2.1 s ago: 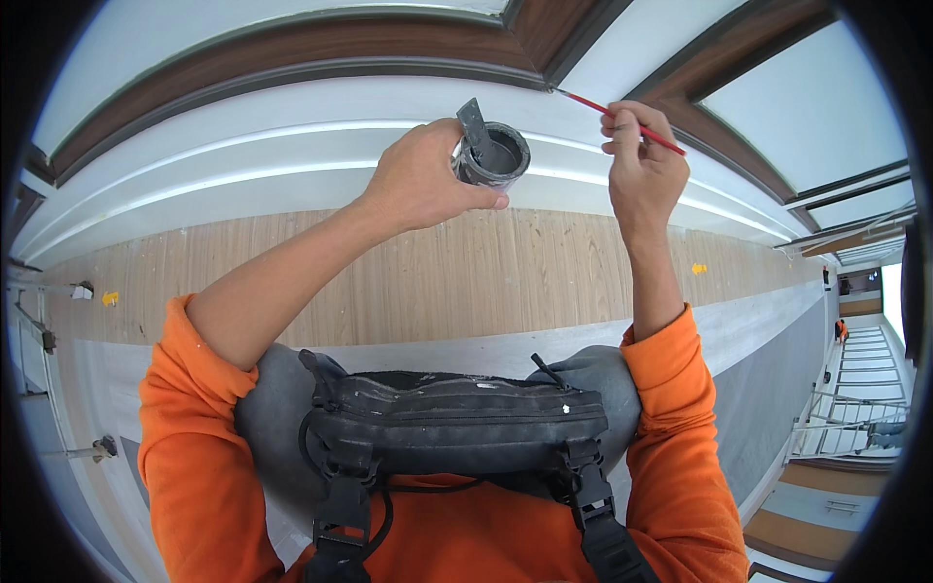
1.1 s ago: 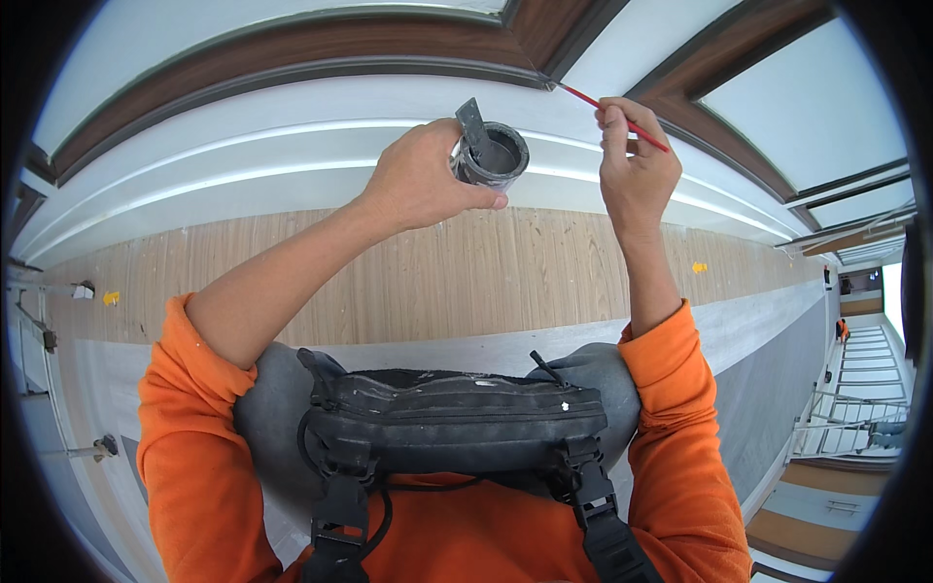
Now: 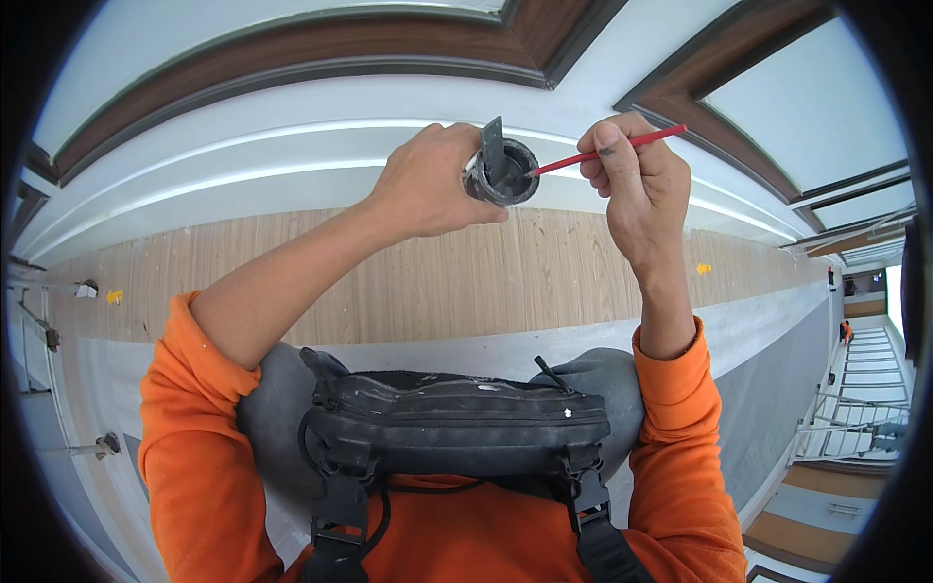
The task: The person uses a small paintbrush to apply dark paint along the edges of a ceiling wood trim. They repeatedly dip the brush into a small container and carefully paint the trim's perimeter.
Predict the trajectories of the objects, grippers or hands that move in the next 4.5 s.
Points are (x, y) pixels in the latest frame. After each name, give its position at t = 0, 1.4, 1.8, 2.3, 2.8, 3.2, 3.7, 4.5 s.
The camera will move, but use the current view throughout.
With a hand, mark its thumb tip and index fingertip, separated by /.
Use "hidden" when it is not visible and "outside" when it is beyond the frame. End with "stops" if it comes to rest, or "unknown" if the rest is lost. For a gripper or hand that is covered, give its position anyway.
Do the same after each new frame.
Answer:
small red paintbrush: (601, 152) (635, 115) (624, 116) (624, 115) (622, 116) (611, 113) (604, 114) (629, 114)
right hand: (601, 124)/(581, 148) (659, 112)/(635, 107) (641, 110)/(618, 110) (635, 108)/(613, 104) (625, 107)/(608, 104) (611, 106)/(599, 101) (604, 106)/(590, 104) (637, 106)/(622, 104)

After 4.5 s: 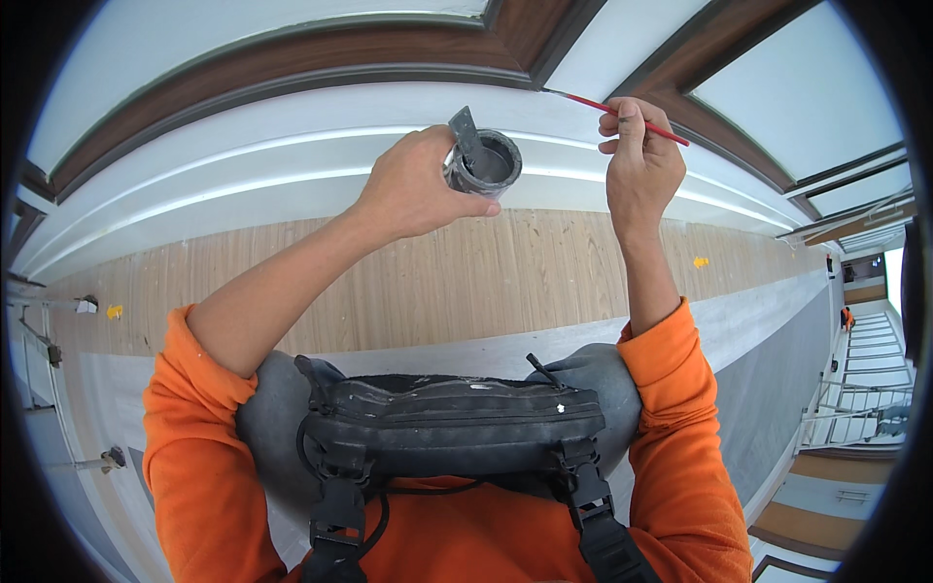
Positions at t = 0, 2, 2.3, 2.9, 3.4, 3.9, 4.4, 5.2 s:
small red paintbrush: (617, 112) (617, 119) (613, 116) (610, 117) (610, 140) (598, 135) (599, 120) (611, 117)
right hand: (624, 103)/(610, 102) (644, 121)/(621, 112) (631, 110)/(606, 104) (628, 110)/(605, 104) (627, 112)/(596, 134) (618, 116)/(586, 126) (647, 123)/(617, 118) (632, 115)/(610, 109)

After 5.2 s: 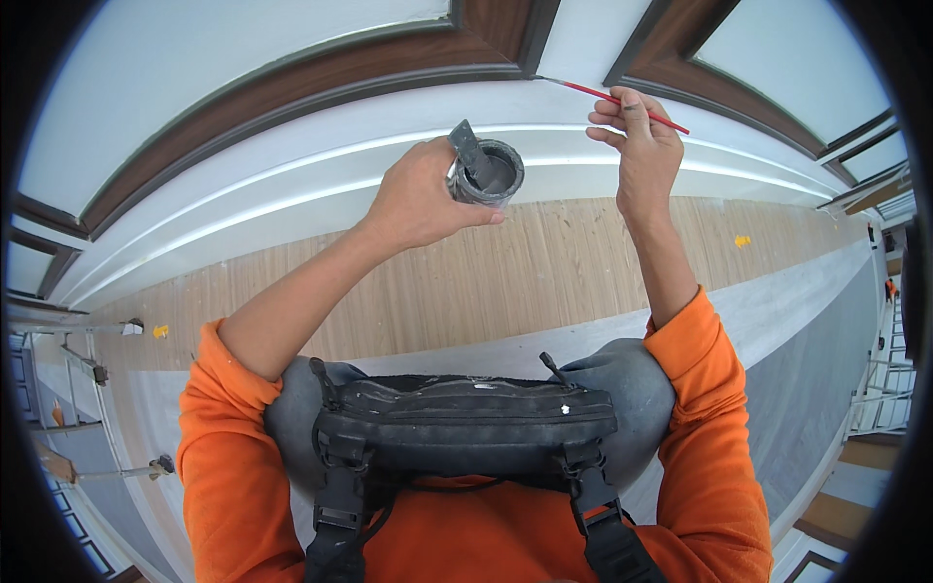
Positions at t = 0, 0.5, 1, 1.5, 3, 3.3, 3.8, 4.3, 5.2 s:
small red paintbrush: (612, 99) (612, 100) (609, 99) (607, 95) (596, 100) (596, 102) (599, 101) (604, 102) (582, 104)
right hand: (633, 94)/(611, 90) (625, 98)/(608, 91) (619, 94)/(604, 89) (615, 92)/(600, 84) (593, 98)/(584, 92) (591, 98)/(582, 93) (592, 97)/(584, 92) (601, 98)/(590, 92) (579, 103)/(573, 95)

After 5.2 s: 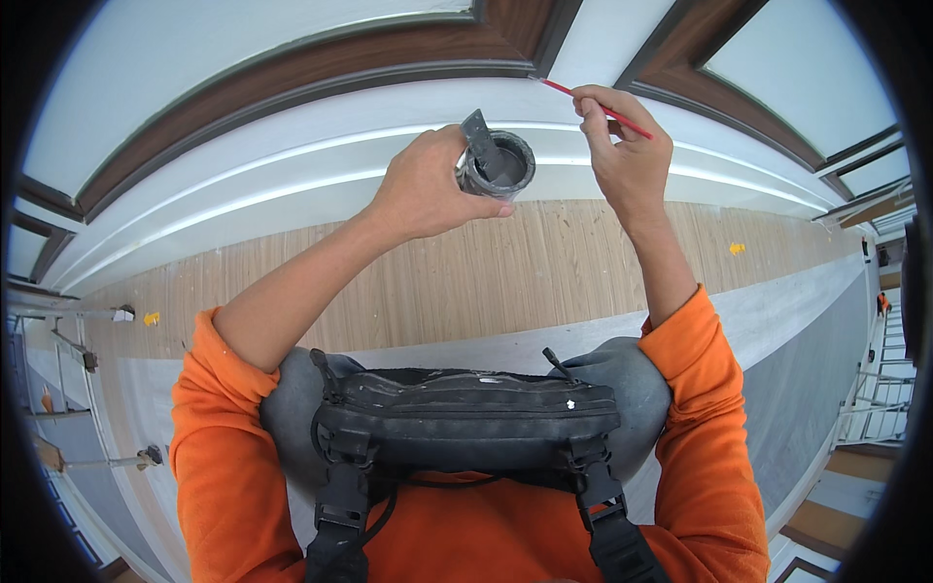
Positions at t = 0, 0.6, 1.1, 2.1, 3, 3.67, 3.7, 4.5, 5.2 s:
small red paintbrush: (592, 103) (598, 102) (596, 106) (591, 98) (650, 102) (627, 95) (627, 92) (671, 101) (791, 35)
small paint container with scraper in it: (497, 165) (497, 164) (498, 164) (495, 165) (459, 168) (428, 174) (430, 174) (466, 170) hidden
left hand: (505, 213)/(474, 160) (505, 212)/(473, 157) (506, 213)/(475, 159) (503, 210)/(475, 158) (471, 211)/(456, 142) (444, 213)/(431, 146) (445, 213)/(432, 147) (483, 211)/(472, 158) (496, 228)/(461, 147)
right hand: (590, 102)/(583, 94) (597, 102)/(591, 93) (592, 105)/(585, 95) (587, 97)/(578, 88) (659, 96)/(642, 92) (631, 86)/(616, 83) (630, 87)/(617, 85) (698, 105)/(666, 97) (776, 3)/(748, 21)

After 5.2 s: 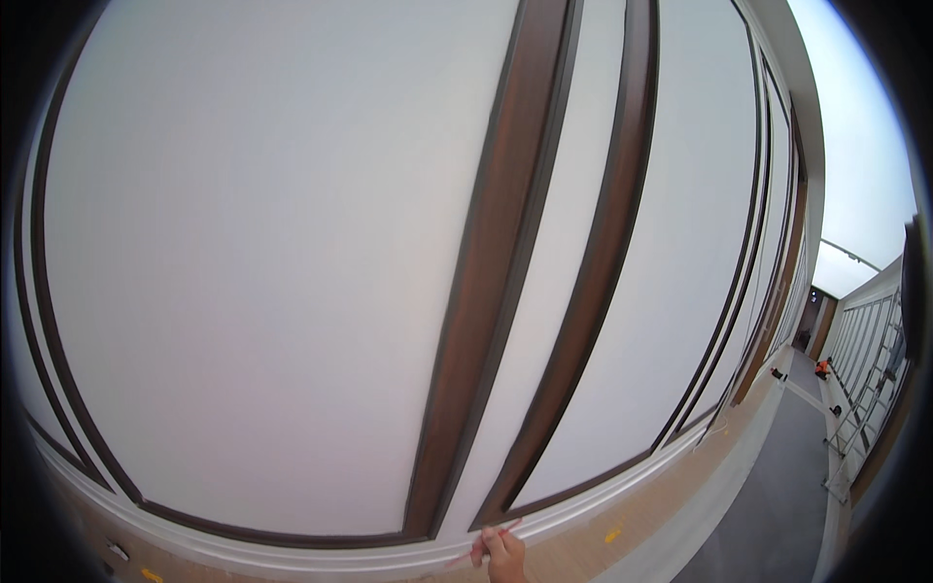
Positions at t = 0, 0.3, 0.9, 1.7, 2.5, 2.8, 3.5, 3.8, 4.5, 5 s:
small red paintbrush: (488, 539) (518, 530) (402, 469) (377, 461) (382, 450) (424, 428) (419, 496) (410, 489) (399, 513) (401, 511)
small paint container with scraper in it: hidden hidden outside outside (311, 570) (335, 571) (367, 554) (353, 536) (372, 541) (374, 537)
left hand: outside/(401, 579) outside/(366, 561) outside outside outside/(283, 552) outside/(310, 551) (374, 568)/(362, 536) (368, 552)/(350, 525) (379, 558)/(364, 529) (384, 554)/(367, 526)
right hand: (480, 535)/(473, 543) (505, 526)/(485, 533) (434, 446)/(413, 463) (402, 441)/(386, 451) (396, 426)/(386, 440) (443, 405)/(431, 418) (442, 472)/(433, 485) (434, 466)/(425, 479) (388, 515)/(392, 519) (396, 508)/(396, 513)

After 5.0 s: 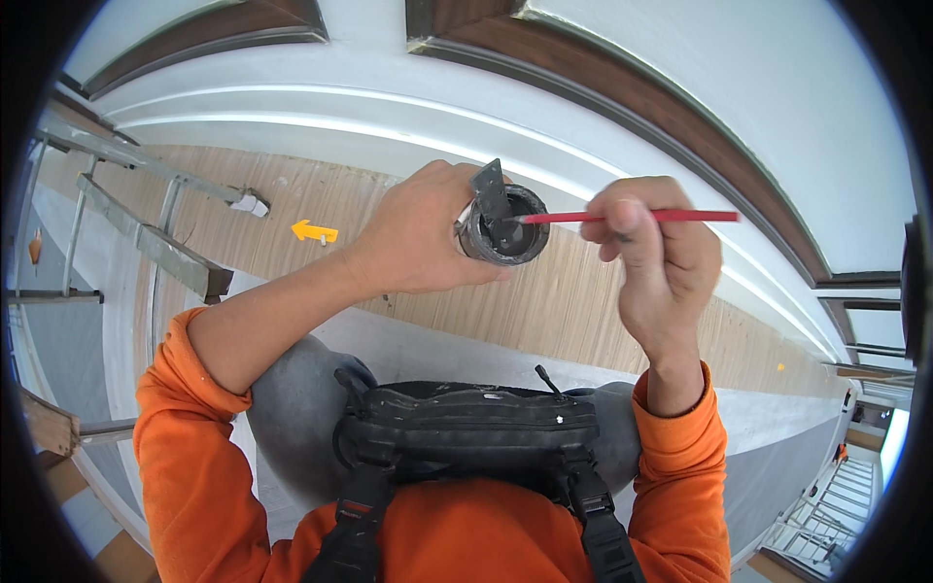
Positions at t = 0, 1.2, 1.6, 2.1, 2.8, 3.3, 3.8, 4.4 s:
small red paintbrush: (620, 216) (653, 100) (655, 93) (660, 89) (664, 94) (662, 87) (669, 87) (696, 44)
small paint container with scraper in it: (504, 226) (516, 75) (511, 91) (508, 101) (515, 112) (520, 116) (524, 118) (535, 122)
left hand: (498, 273)/(505, 195) (540, 118)/(502, 76) (533, 137)/(500, 92) (528, 150)/(496, 107) (532, 163)/(500, 113) (535, 167)/(500, 115) (536, 172)/(505, 117) (551, 179)/(512, 125)
right hand: (617, 202)/(598, 211) (698, 122)/(670, 104) (690, 106)/(665, 87) (684, 97)/(661, 80) (673, 99)/(658, 81) (661, 94)/(653, 74) (669, 90)/(657, 69) (698, 33)/(677, 25)

